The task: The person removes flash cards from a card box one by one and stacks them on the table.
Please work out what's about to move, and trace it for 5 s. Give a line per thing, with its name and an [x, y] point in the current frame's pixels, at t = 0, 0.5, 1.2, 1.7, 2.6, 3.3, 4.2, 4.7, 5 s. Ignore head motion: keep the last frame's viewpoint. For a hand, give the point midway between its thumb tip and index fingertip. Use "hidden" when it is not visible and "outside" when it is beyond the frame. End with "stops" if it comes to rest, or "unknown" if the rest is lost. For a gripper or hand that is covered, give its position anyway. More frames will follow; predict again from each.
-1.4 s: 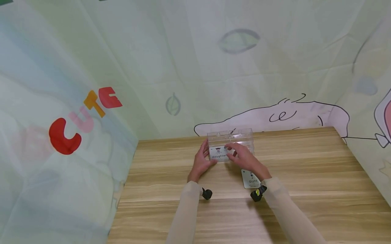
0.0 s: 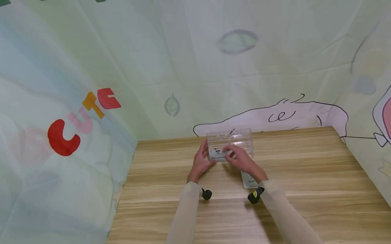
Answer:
white "daughter" flash card: [219, 155] [220, 152] [234, 154] [244, 166] [252, 177] stops
right hand: [216, 154] [217, 150] [228, 149] [238, 160] [246, 172] [246, 174] [239, 166] [224, 154] [220, 153]

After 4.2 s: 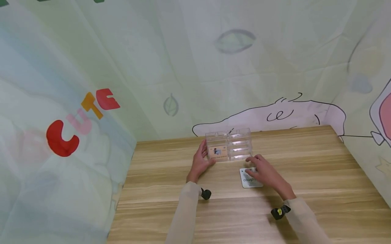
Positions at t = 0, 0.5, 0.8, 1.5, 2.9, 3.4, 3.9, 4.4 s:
orange picture flash card: [218, 152] [218, 152] [218, 152] [218, 152] [235, 151] [246, 163] [250, 174] [251, 177]
right hand: [238, 165] [223, 154] [219, 152] [214, 152] [229, 147] [240, 158] [246, 168] [245, 172]

